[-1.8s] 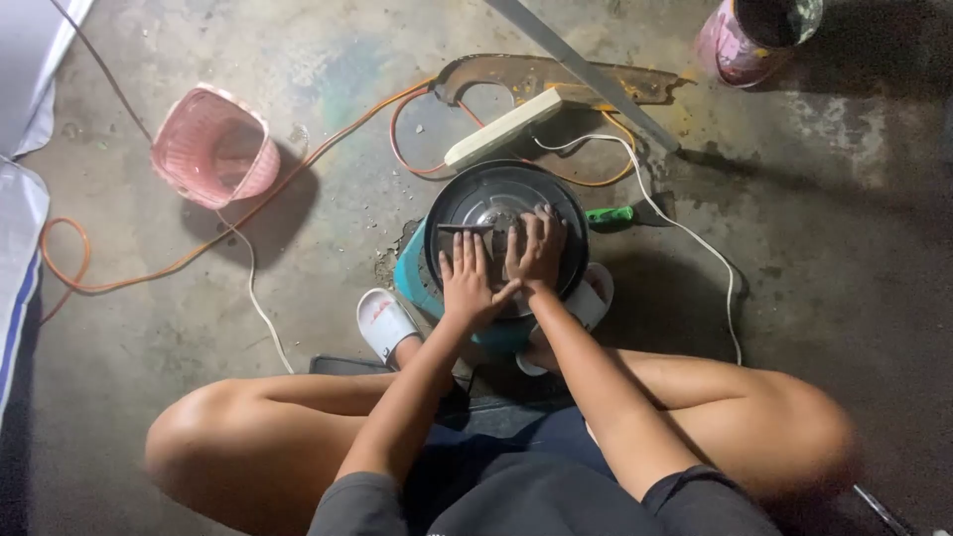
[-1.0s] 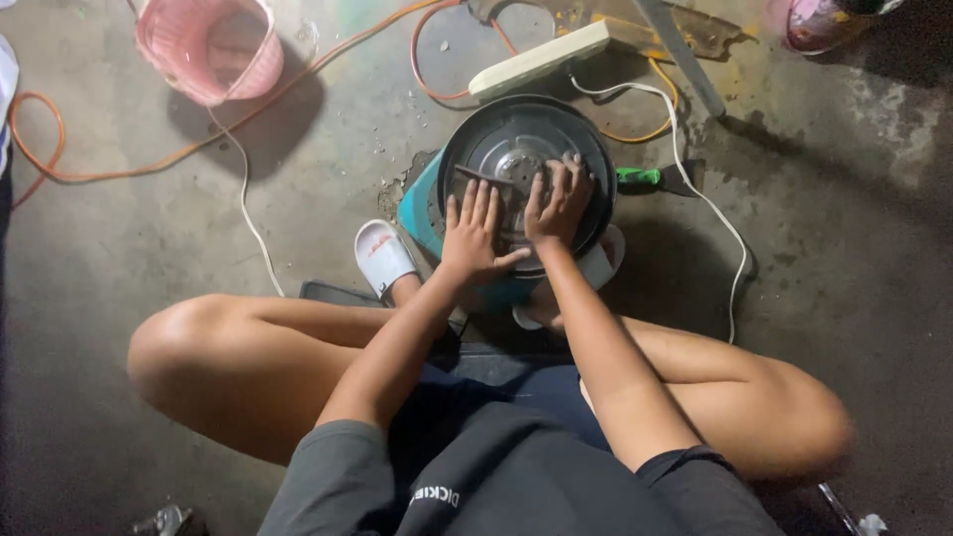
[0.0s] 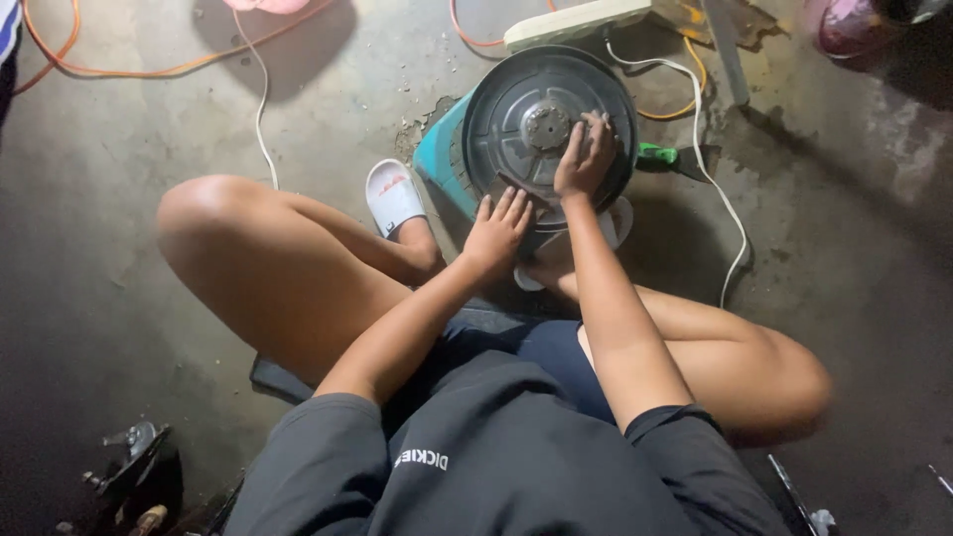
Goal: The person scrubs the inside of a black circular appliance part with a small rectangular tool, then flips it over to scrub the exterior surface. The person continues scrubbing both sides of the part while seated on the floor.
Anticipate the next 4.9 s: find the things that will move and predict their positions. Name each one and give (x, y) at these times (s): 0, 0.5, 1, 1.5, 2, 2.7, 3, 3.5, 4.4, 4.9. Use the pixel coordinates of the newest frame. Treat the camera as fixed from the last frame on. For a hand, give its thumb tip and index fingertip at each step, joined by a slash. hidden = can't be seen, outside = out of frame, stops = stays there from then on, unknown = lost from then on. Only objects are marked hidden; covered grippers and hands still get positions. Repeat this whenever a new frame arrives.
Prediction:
black circular appliance part: (551, 136) (543, 156) (515, 129) (521, 124) (490, 136) (485, 138) (483, 134) (487, 139) (483, 146) (483, 148)
small rectangular sanding pad: (518, 198) (554, 170) (594, 151) (557, 176) (547, 119) (542, 155) (530, 105) (542, 152) (543, 123) (544, 109)
left hand: (517, 259)/(529, 204) (537, 169)/(557, 154) (523, 120)/(511, 98) (498, 124)/(494, 87) (479, 143)/(468, 102) (473, 149)/(460, 103) (472, 146)/(457, 98) (475, 150)/(458, 103) stops
right hand: (580, 124)/(580, 116) (625, 123)/(540, 114) (598, 153)/(597, 144) (537, 190)/(542, 144) (492, 143)/(525, 103) (497, 170)/(515, 136) (480, 124)/(502, 85) (491, 169)/(522, 132) (488, 137)/(526, 100) (490, 126)/(530, 92)

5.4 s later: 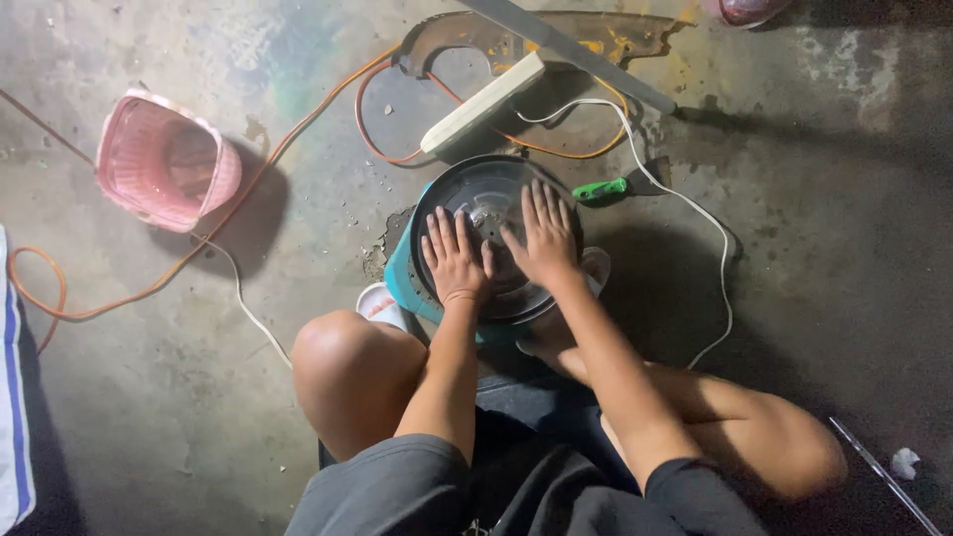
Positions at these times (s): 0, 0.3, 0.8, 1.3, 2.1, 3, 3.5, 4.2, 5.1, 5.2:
small rectangular sanding pad: (546, 205) (553, 236) (541, 204) (523, 184) (543, 205) (552, 242) (546, 224) (547, 232) (551, 235) (547, 202)
right hand: (500, 231)/(526, 188) (509, 259)/(532, 218) (501, 230)/(517, 187) (489, 220)/(503, 173) (502, 234)/(518, 191) (517, 274)/(539, 231) (506, 254)/(525, 211) (510, 261)/(528, 220) (514, 263)/(535, 222) (505, 229)/(526, 186)

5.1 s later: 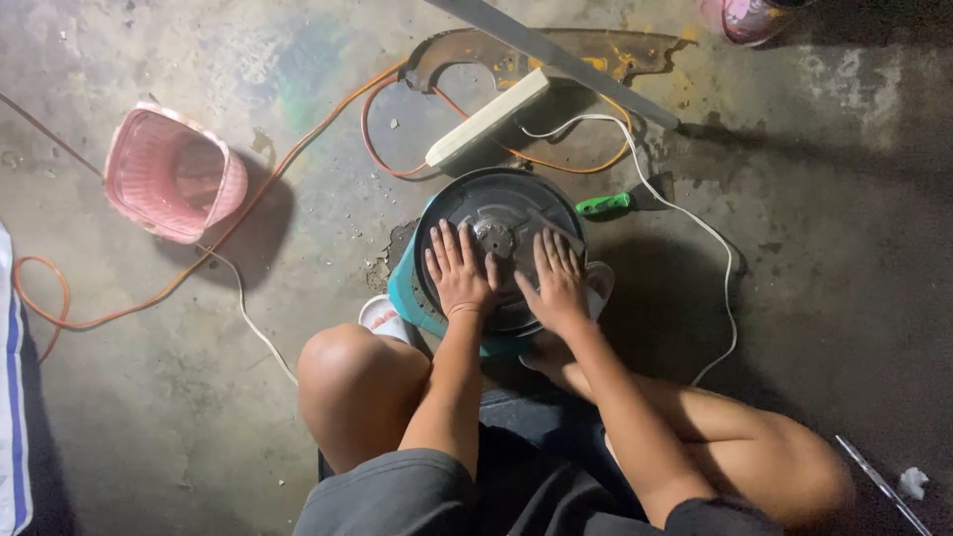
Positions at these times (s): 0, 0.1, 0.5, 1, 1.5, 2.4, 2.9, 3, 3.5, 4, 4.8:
small rectangular sanding pad: (552, 249) (548, 216) (552, 265) (552, 232) (545, 214) (550, 266) (551, 272) (552, 271) (553, 269) (559, 244) (568, 266)
right hand: (515, 276)/(536, 236) (507, 243)/(528, 200) (515, 299)/(541, 259) (506, 257)/(536, 218) (496, 243)/(535, 197) (507, 298)/(541, 262) (508, 304)/(542, 268) (512, 299)/(544, 264) (507, 305)/(544, 266) (514, 270)/(548, 233) (527, 300)/(561, 264)

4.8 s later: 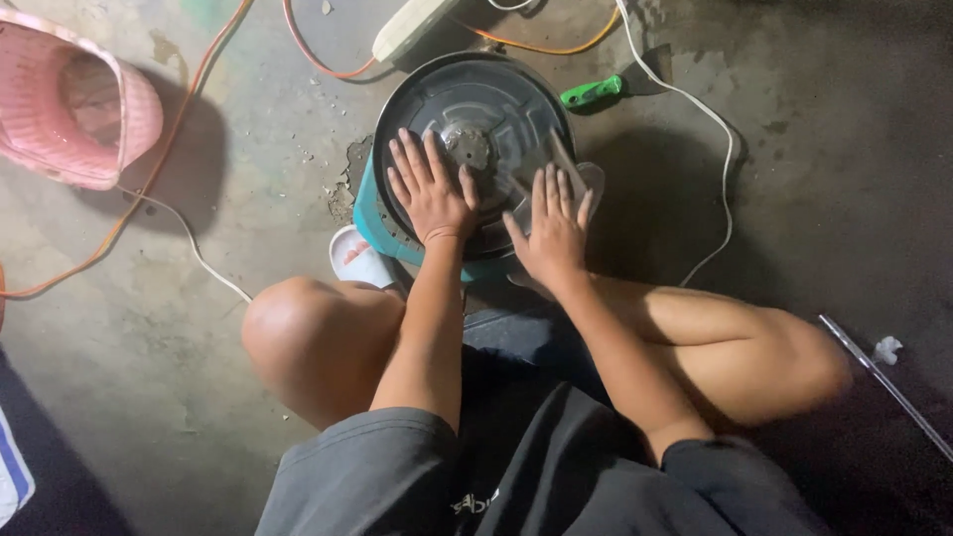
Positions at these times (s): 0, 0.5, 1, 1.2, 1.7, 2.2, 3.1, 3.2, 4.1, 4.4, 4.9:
small rectangular sanding pad: (548, 174) (547, 165) (463, 78) (524, 99) (437, 88) (516, 95) (466, 75) (440, 77) (526, 96) (537, 177) (525, 102)
right hand: (504, 218)/(539, 172) (512, 215)/(538, 170) (454, 131)/(452, 78) (503, 153)/(508, 104) (431, 141)/(421, 95) (497, 143)/(502, 95) (452, 133)/(452, 82) (434, 137)/(426, 87) (493, 153)/(519, 104) (506, 224)/(530, 182) (491, 160)/(513, 108)

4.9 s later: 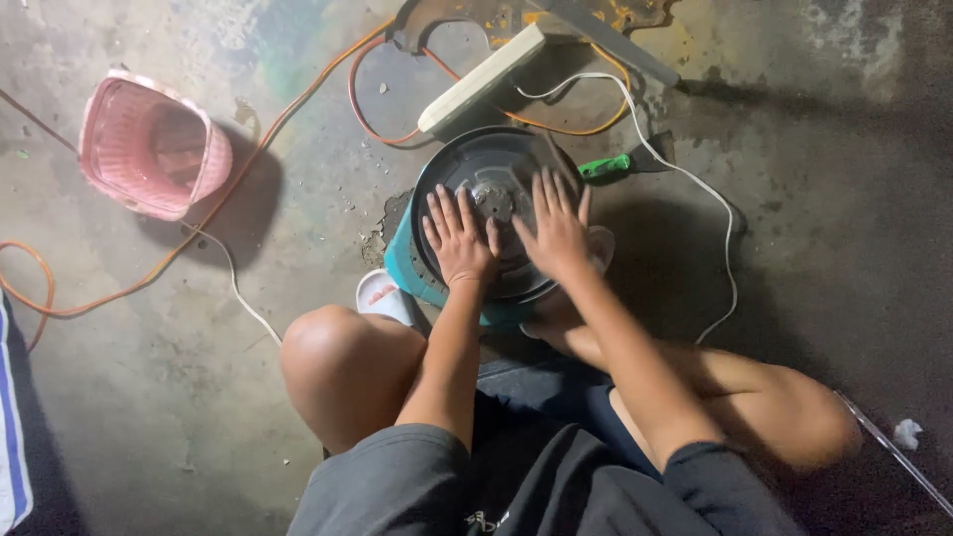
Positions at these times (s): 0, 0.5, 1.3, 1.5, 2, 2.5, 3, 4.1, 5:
black circular appliance part: (499, 213) (498, 213) (513, 202) (515, 197) (528, 193) (528, 189) (523, 208) (518, 216) (522, 221)
small rectangular sanding pad: (546, 173) (546, 155) (560, 245) (565, 246) (569, 252) (573, 255) (563, 260) (571, 209) (578, 225)
left hand: (493, 223)/(460, 190) (493, 221)/(460, 188) (529, 218)/(480, 171) (531, 210)/(490, 167) (465, 203)/(434, 182) (446, 208)/(442, 189) (453, 163)/(462, 145) (481, 165)/(467, 140) (491, 171)/(463, 139)
right hand: (513, 220)/(535, 177) (512, 202)/(539, 160) (525, 276)/(548, 234) (517, 286)/(553, 239) (523, 290)/(553, 236) (524, 286)/(555, 236) (513, 294)/(550, 246) (520, 244)/(554, 191) (532, 262)/(560, 210)

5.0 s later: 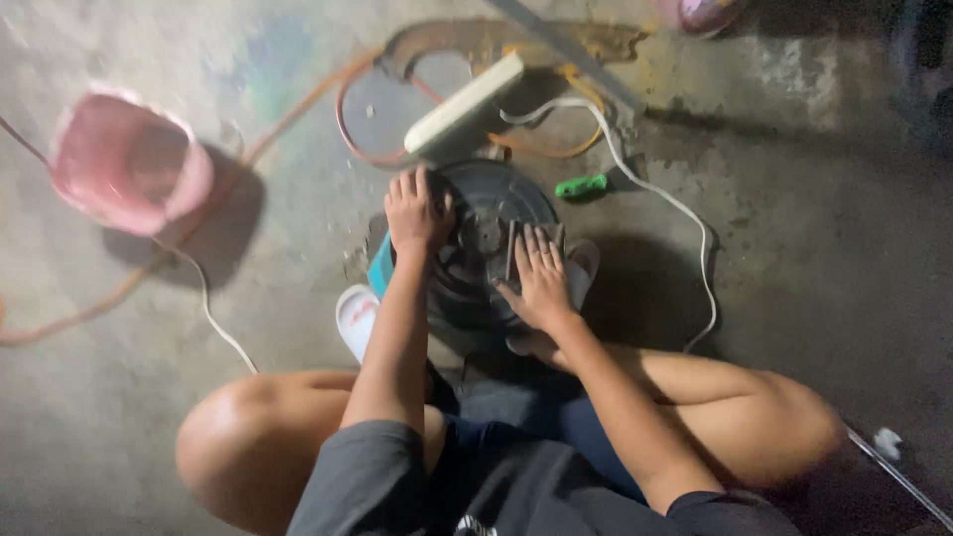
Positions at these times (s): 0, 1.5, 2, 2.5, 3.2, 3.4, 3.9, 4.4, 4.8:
black circular appliance part: (481, 246) (480, 239) (456, 253) (473, 253) stops
small rectangular sanding pad: (535, 249) (525, 196) (508, 301) (516, 297) (511, 222) (534, 269) (521, 240) (486, 205) (520, 225)
left hand: (451, 199)/(424, 168) (452, 191)/(428, 166) (479, 185)/(476, 165) (449, 214)/(411, 188) stops
right hand: (492, 285)/(517, 236) (484, 233)/(510, 181) (470, 340)/(491, 286) (473, 326)/(510, 279) (482, 265)/(493, 211) (504, 300)/(523, 252) (494, 274)/(506, 223) (462, 244)/(470, 194) (484, 259)/(511, 209)

